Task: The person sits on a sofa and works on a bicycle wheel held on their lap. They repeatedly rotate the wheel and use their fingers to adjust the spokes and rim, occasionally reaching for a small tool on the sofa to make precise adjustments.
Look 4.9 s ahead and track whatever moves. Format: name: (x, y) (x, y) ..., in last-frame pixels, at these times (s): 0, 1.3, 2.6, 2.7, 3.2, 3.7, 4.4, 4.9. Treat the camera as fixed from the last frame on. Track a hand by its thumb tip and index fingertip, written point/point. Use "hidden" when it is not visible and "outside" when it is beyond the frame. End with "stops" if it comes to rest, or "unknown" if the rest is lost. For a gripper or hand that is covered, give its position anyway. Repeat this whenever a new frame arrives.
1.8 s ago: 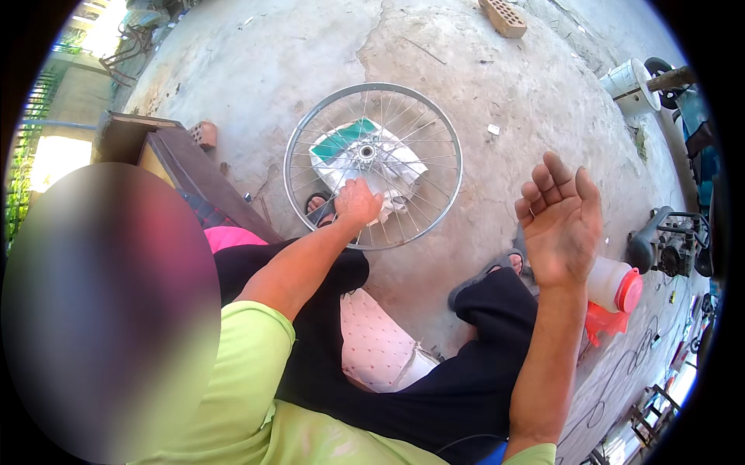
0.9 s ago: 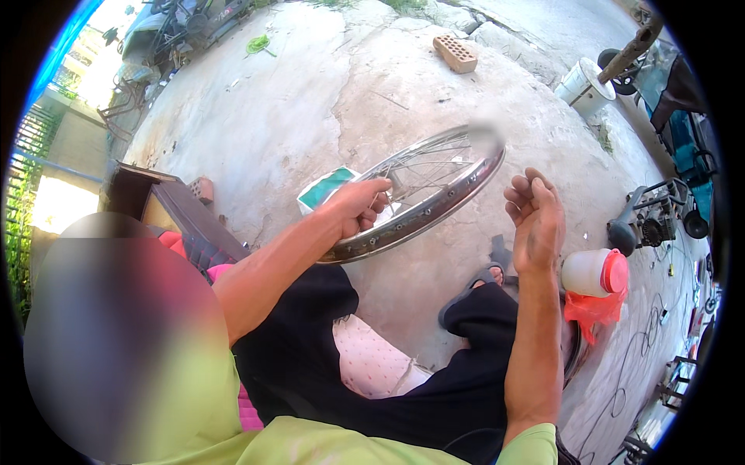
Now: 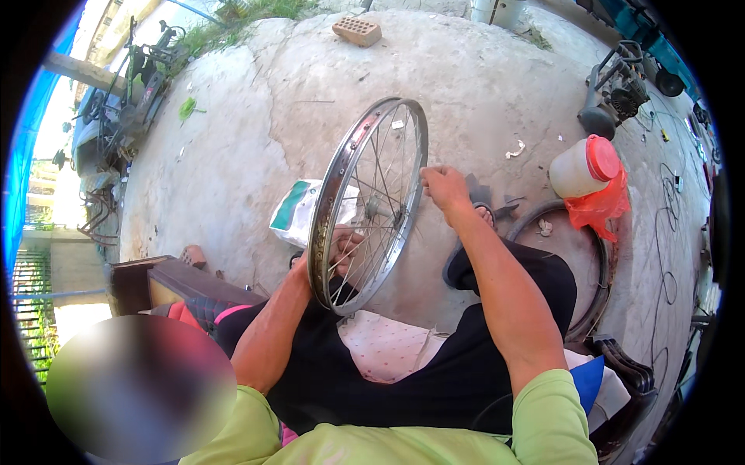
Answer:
silver spoked bicycle wheel: (370, 206) (336, 199) (327, 223) (332, 235) (345, 249) (331, 256) (336, 263) (351, 260)
left hand: (352, 228)/(357, 239) (280, 188)/(278, 180) (303, 190)/(283, 168) (317, 204)/(291, 176) unknown
right hand: (423, 173)/(426, 178) (391, 230)/(392, 226) (351, 244)/(356, 247) (352, 241)/(355, 246) (358, 260)/(361, 260) (344, 270)/(336, 260) (344, 277)/(338, 274) (374, 249)/(364, 235)

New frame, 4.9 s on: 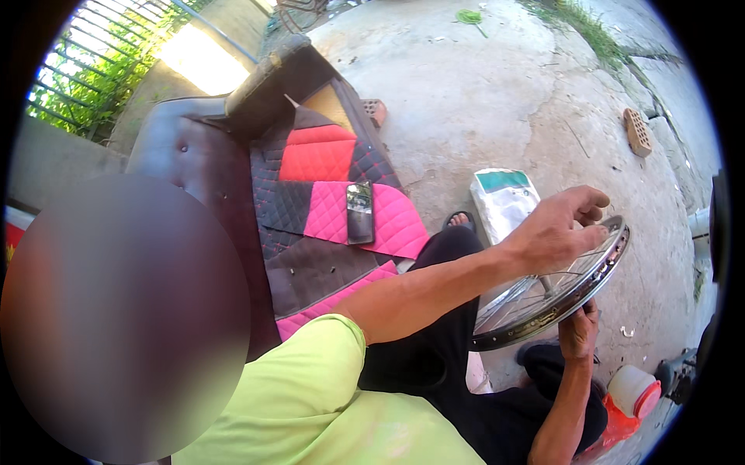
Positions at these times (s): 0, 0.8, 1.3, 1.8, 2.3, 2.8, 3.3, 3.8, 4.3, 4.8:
silver spoked bicycle wheel: (552, 291) (551, 289) (561, 286) (591, 276) stops
left hand: (599, 234)/(596, 204) (336, 263)/(335, 262) (545, 245)/(540, 252) (594, 270)/(607, 268) (586, 272)/(600, 273) (585, 279)/(596, 275) (582, 278)/(591, 272) (581, 280)/(590, 276) (581, 278)/(603, 270) (584, 273)/(606, 266)
right hand: (576, 305)/(577, 289) (569, 301)/(566, 284) (567, 292)/(560, 277) (593, 277)/(586, 262) (581, 279)/(573, 268) (578, 285)/(569, 273) (578, 281)/(569, 271) (579, 283)/(571, 272) (587, 281)/(578, 270) (586, 276)/(581, 265)

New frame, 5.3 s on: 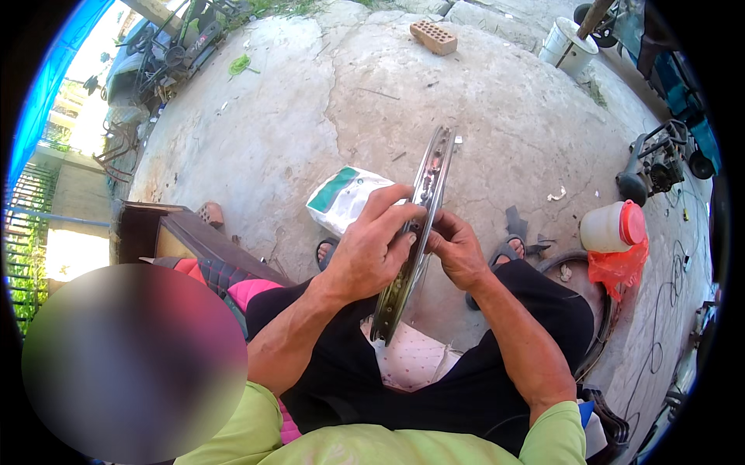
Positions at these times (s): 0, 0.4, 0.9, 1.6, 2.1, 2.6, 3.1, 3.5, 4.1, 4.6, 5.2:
silver spoked bicycle wheel: (417, 234) (418, 234) (415, 235) (414, 235) (415, 234) (415, 233) (392, 220) (383, 216) stops
loose metal spoke: hidden hidden hidden hidden hidden hidden hidden (400, 272) (391, 275) (388, 274) (385, 273)
left hand: (404, 236)/(419, 211) (403, 234)/(418, 211) (402, 232)/(416, 206) (403, 231)/(414, 205) (401, 228)/(413, 204) (401, 228)/(411, 204) (351, 189)/(353, 164) (340, 178)/(341, 155) stops
right hand: (423, 228)/(412, 223) (426, 226)/(412, 221) (422, 222)/(411, 219) (424, 219)/(411, 214) (422, 220)/(410, 209) (420, 219)/(408, 210) (442, 229)/(439, 227) (401, 285)/(402, 278) (392, 282)/(391, 282) (390, 275)/(388, 274) (389, 268)/(394, 260)

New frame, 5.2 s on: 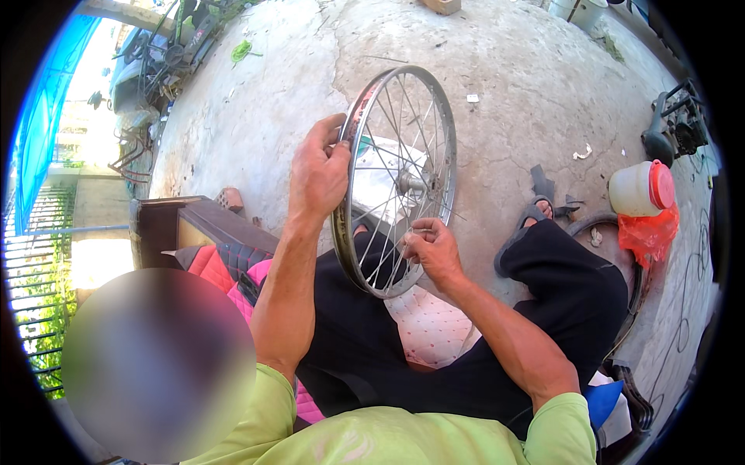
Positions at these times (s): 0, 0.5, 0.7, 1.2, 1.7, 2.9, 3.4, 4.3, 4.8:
loose metal spoke: (404, 242) (416, 250) (422, 249) (421, 251) (416, 251) (412, 248) (410, 247) (418, 247) (426, 244)
right hand: (408, 236)/(413, 228) (415, 247)/(419, 241) (422, 249)/(425, 242) (421, 250)/(421, 247) (417, 251)/(417, 248) (413, 251)/(413, 249) (413, 249)/(412, 247) (419, 246)/(418, 245) (425, 243)/(427, 244)

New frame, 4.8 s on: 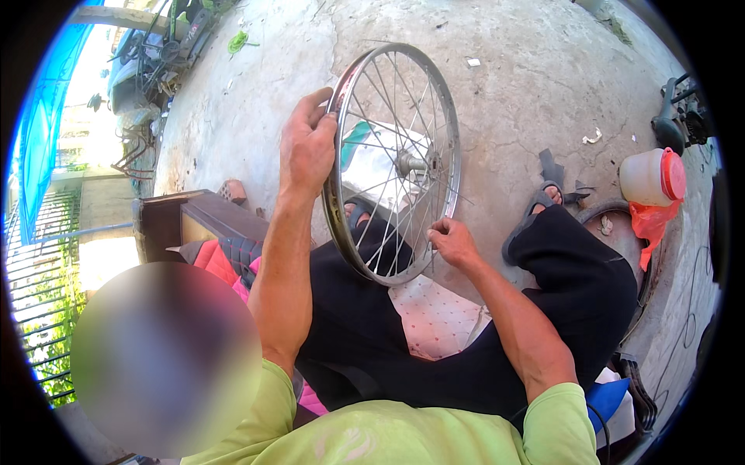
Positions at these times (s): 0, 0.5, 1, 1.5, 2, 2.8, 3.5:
silver spoked bicycle wheel: (393, 164) (392, 165) (393, 164) (394, 164) (394, 162) (388, 182) (411, 166)
loose metal spoke: (431, 232) (414, 234) (411, 231) (435, 217) (445, 204) (469, 209) (454, 146)
left hand: (329, 115)/(328, 95) (328, 115)/(327, 96) (332, 115)/(330, 94) (333, 114)/(330, 94) (341, 115)/(337, 97) (363, 140)/(346, 116) (406, 148)/(370, 102)
right hand: (429, 232)/(432, 232) (415, 230)/(416, 235) (412, 227)/(412, 234) (436, 209)/(437, 214) (447, 203)/(449, 195) (467, 204)/(450, 195) (455, 149)/(453, 147)

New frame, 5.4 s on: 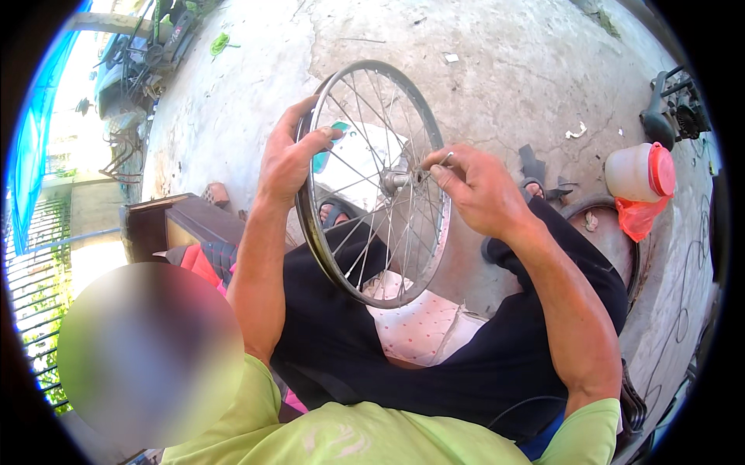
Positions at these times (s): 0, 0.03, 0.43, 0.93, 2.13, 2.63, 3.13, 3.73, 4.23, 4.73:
silver spoked bicycle wheel: (375, 184) (375, 183) (373, 183) (371, 184) (371, 184) (375, 189) (373, 195) stops
loose metal spoke: (433, 171) (433, 171) (429, 170) (432, 173) (441, 172) (424, 186) hidden hidden hidden hidden
left hand: (328, 131)/(320, 104) (327, 130)/(320, 103) (330, 130)/(322, 104) (323, 130)/(318, 106) (328, 129)/(322, 106) (348, 119)/(341, 105) (361, 128)/(350, 106) (367, 133)/(351, 104) (371, 137)/(357, 106) (375, 138)/(359, 105)
right hand: (439, 171)/(432, 166) (440, 171)/(433, 166) (434, 174)/(428, 168) (438, 171)/(433, 168) (448, 159)/(442, 154) (469, 138)/(473, 100) (369, 252)/(364, 236) (370, 251)/(369, 240) (377, 247)/(369, 238) (379, 246)/(370, 234)

